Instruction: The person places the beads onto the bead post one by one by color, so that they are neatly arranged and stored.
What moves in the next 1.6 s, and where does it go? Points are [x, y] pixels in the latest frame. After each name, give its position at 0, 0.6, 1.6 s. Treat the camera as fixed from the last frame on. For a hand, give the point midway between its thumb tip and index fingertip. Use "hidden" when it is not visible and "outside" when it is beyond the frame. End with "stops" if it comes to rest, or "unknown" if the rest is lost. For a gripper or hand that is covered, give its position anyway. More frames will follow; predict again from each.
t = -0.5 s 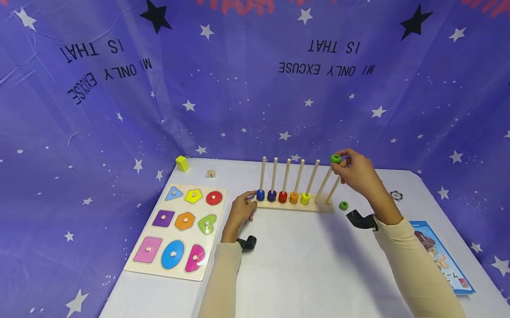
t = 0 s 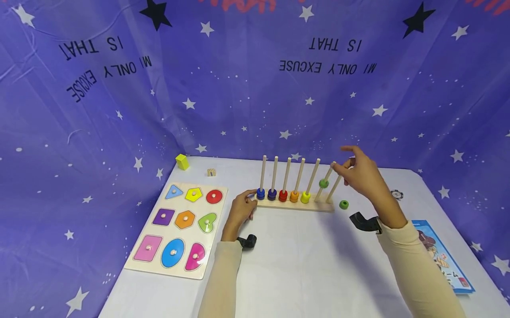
green wooden bead: [343, 204] [343, 205] [351, 155]
right hand: [336, 156] [348, 190] [347, 156]

